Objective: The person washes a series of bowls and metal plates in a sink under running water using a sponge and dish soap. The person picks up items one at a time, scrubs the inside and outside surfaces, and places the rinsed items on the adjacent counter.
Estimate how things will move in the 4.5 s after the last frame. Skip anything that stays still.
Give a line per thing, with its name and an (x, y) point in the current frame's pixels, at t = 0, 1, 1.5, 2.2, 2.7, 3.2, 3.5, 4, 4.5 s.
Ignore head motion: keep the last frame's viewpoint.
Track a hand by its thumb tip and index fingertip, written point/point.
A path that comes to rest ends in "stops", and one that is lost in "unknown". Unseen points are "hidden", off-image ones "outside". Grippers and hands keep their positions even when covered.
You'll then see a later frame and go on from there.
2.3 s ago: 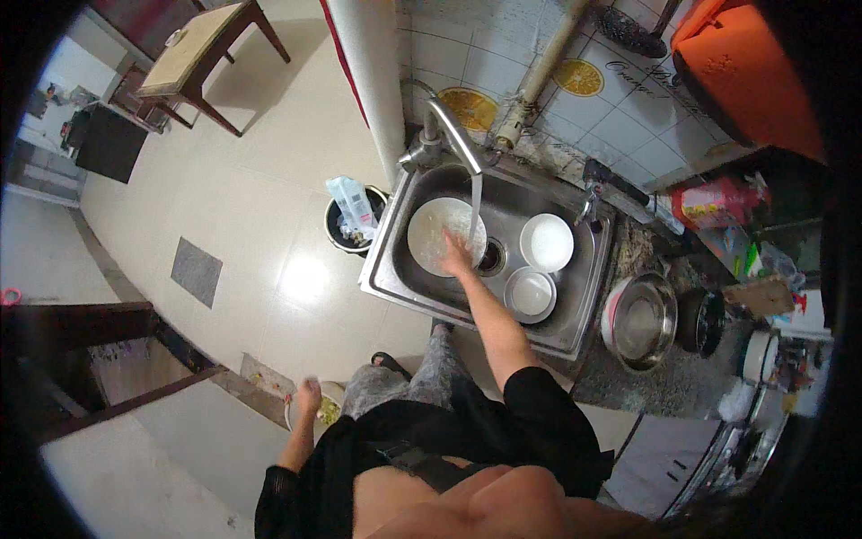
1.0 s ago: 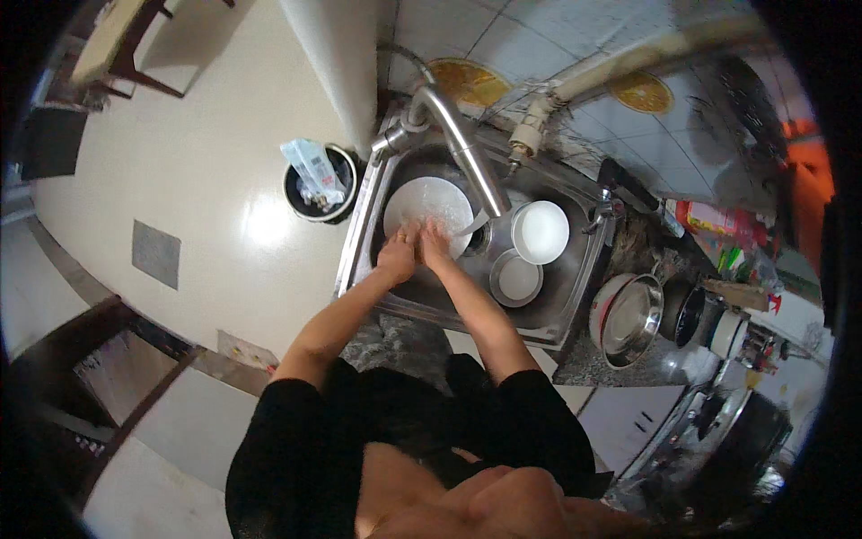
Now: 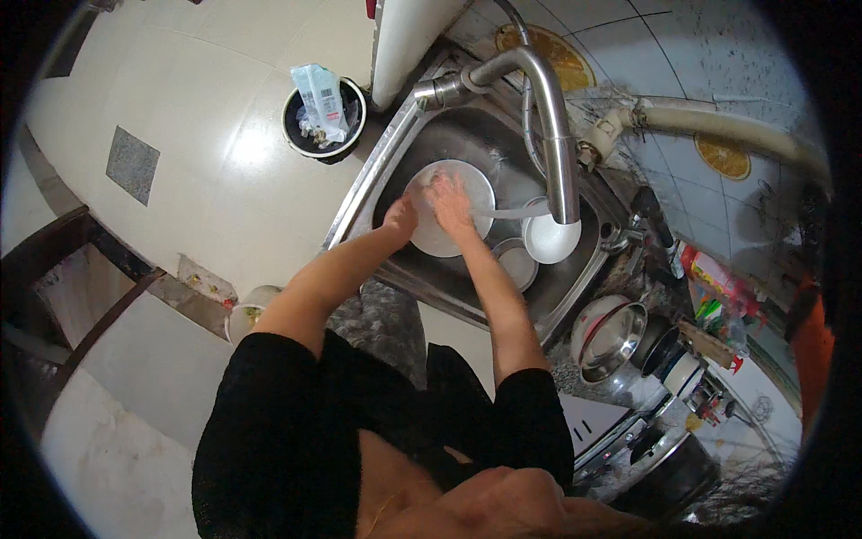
whitish dishcloth: (440, 189) (482, 213) (449, 230) (466, 215) (406, 218) (492, 205) (422, 208) (424, 177) (478, 236)
left hand: (404, 226)/(407, 211) (405, 206)/(412, 194) (421, 189)/(448, 171) (417, 167)/(413, 166) (422, 176)/(416, 179) (416, 186)/(414, 164) (427, 188)/(416, 194) (415, 172)/(427, 193) (430, 244)/(438, 222)
right hand: (435, 205)/(430, 183) (481, 226)/(474, 216) (426, 234)/(429, 227) (442, 225)/(455, 217) (403, 219)/(409, 201) (489, 217)/(492, 209) (421, 222)/(426, 209) (431, 180)/(441, 168) (485, 249)/(489, 239)

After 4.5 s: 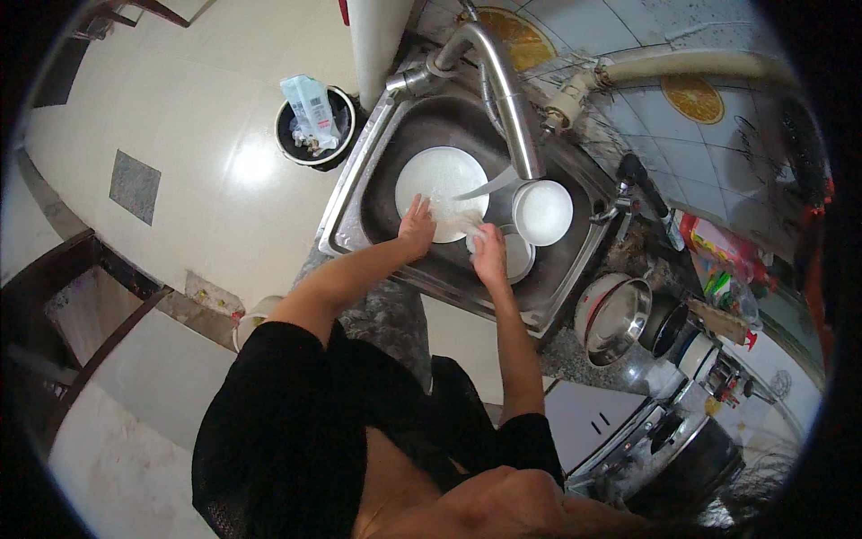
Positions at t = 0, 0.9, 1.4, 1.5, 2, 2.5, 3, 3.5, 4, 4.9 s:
large white bowl with yellow flower pattern: (442, 194) (426, 224) (424, 195) (431, 189) (423, 197) (431, 204) (409, 194) (423, 197) (435, 186) (442, 195)
whitish dishcloth: (470, 226) (459, 180) (463, 220) (470, 218) (429, 148) (462, 222) (443, 205) (441, 238) (447, 217) (439, 204)
left hand: (424, 239)/(432, 217) (435, 226)/(444, 220) (417, 159)/(425, 166) (422, 147)/(431, 155) (417, 153)/(423, 166) (420, 154)/(426, 170) (417, 161)/(396, 181) (445, 196)/(426, 172) (418, 233)/(423, 231) (433, 193)/(434, 187)
right hand: (478, 239)/(481, 228) (449, 182)/(462, 170) (466, 212)/(460, 209) (468, 216)/(471, 211) (429, 154)/(437, 145) (471, 203)/(460, 200) (460, 184)/(447, 181) (464, 218)/(443, 216) (451, 213)/(462, 205) (595, 337)/(589, 332)

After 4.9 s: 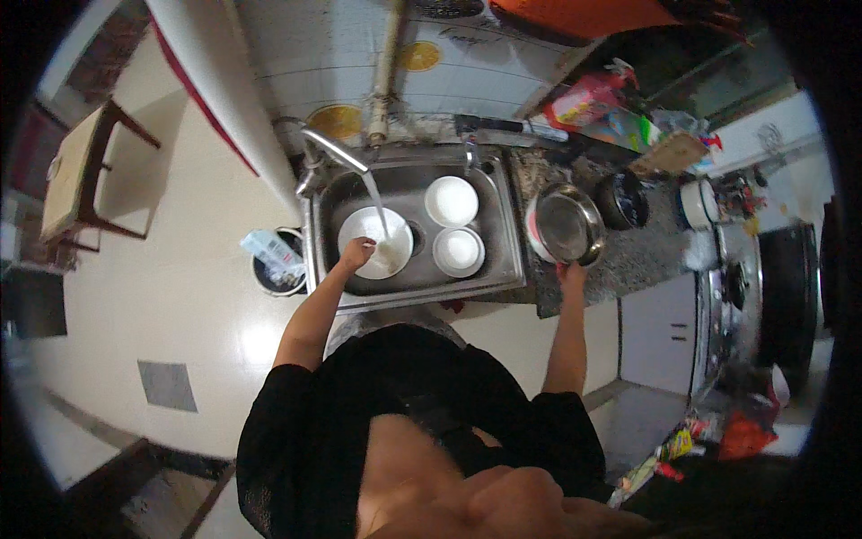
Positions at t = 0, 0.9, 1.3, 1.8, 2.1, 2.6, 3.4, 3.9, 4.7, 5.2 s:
large white bowl with yellow flower pattern: (376, 243) (393, 242) (403, 242) stops
whitish dishcloth: (387, 255) (379, 257) (376, 258) (392, 263) (379, 255) (377, 213) (422, 240) (437, 227) (382, 197) (375, 246)
round stainless steel plate: (568, 225) (393, 238) (363, 225) (362, 244) (372, 246) (374, 248) (378, 235) (398, 236) (388, 231) (370, 234)
left hand: (376, 249)/(376, 247) (357, 287)/(357, 281) (337, 266)/(312, 245) (336, 281)/(322, 256) (358, 269)/(344, 257) (360, 273)/(350, 260) (355, 249)/(355, 244) (409, 266)/(399, 250) (358, 218)/(355, 238) (341, 223)/(353, 237)
right hand: (575, 257)/(569, 258) (407, 254)/(403, 249) (379, 265)/(373, 259) (391, 270)/(386, 262) (379, 270)/(375, 257) (374, 231)/(379, 224) (412, 247)/(424, 236) (425, 236)/(442, 220) (397, 193)/(400, 197) (382, 254)/(388, 255)

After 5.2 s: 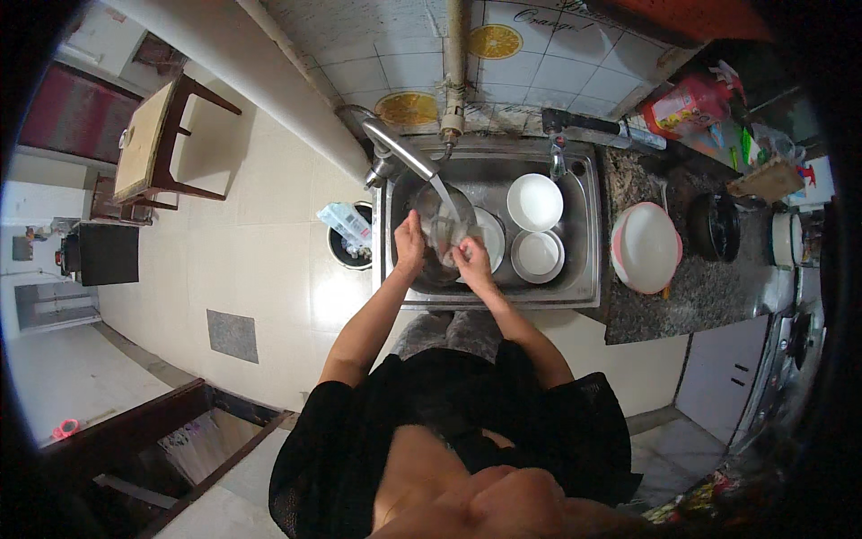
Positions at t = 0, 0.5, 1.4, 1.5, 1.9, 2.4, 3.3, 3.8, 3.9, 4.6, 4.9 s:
whitish dishcloth: (450, 240) (469, 216) (469, 252) (469, 248) (438, 237) (487, 227) (485, 248) (442, 198) hidden hidden hidden
round stainless steel plate: (439, 236) (452, 238) (436, 223) (433, 224) (446, 221) (448, 235) (447, 239) (447, 245) (446, 238) (465, 241) (469, 230)
left hand: (415, 212)/(427, 227) (440, 212)/(440, 227) (409, 213)/(417, 231) (411, 215)/(423, 231) (427, 222)/(441, 237) (422, 224)/(432, 243) (425, 218)/(436, 234) (430, 208)/(448, 218) (433, 210)/(447, 221) (487, 278)/(487, 271) (458, 265)/(448, 231)
right hand: (456, 248)/(463, 249) (469, 207)/(473, 206) (468, 262)/(478, 243) (475, 259)/(482, 243) (440, 253)/(445, 243) (481, 232)/(487, 225) (481, 257)/(486, 248) (454, 203)/(451, 198) (472, 208)/(468, 207) (517, 237)/(499, 244) (494, 264)/(493, 259)

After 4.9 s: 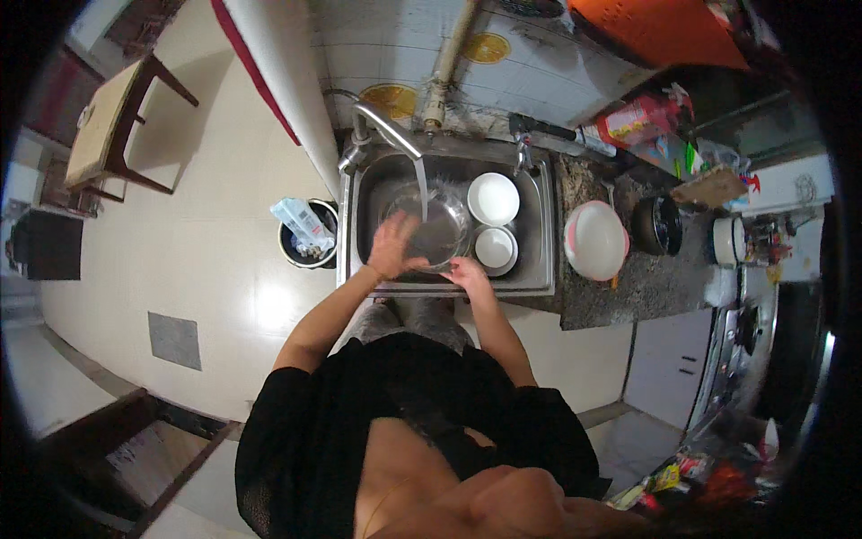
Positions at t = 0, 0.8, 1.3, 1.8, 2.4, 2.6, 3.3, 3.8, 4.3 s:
whitish dishcloth: hidden hidden hidden hidden hidden hidden (434, 240) (438, 228) (409, 219)
round stainless steel plate: (426, 226) (452, 195) (535, 224) (648, 301) (638, 284) stops
white bowl with pink handles: (595, 241) (595, 241) (595, 241) (591, 239) (534, 252) (461, 254) (389, 239) (411, 233) (410, 236)
left hand: (420, 255)/(412, 222) (430, 238)/(435, 233) (485, 242)/(488, 235) (562, 247)/(551, 248) (491, 276)/(489, 265) (427, 280)/(418, 269) (396, 253)/(358, 238) (409, 248)/(377, 237) (400, 235)/(378, 237)
right hand: (449, 259)/(448, 255) (460, 222)/(488, 195) (567, 256)/(587, 233) (633, 327)/(639, 331) (622, 315)/(628, 320) (613, 291)/(623, 286) (441, 246)/(436, 231) (445, 244)/(440, 241) (403, 233)/(396, 219)

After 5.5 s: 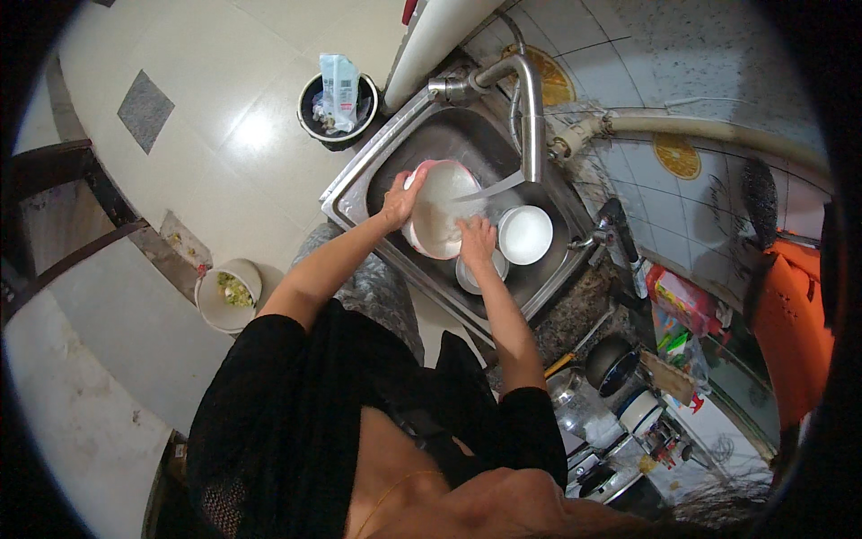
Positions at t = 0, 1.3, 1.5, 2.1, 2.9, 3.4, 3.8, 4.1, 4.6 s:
whitish dishcloth: (455, 224) (419, 221) (431, 211) (445, 208) (502, 231) (524, 251) (477, 233) (450, 214) (448, 238)
white bowl with pink handles: (442, 209) (443, 212) (439, 211) (437, 210) (441, 207) (444, 240) (433, 232) (433, 190) (443, 192)
left hand: (423, 172)/(407, 174) (419, 185)/(404, 184) (421, 205)/(409, 187) (421, 237)/(422, 199) (421, 262)/(421, 250) (450, 242)/(440, 236) (426, 234)/(415, 233) (420, 184)/(416, 195) (438, 200)/(438, 199)
right hand: (460, 234)/(455, 222) (421, 209)/(414, 205) (438, 201)/(424, 195) (448, 215)/(455, 202) (511, 240)/(514, 232) (536, 256)/(540, 249) (482, 235)/(485, 227) (443, 208)/(452, 199) (449, 244)/(453, 228)

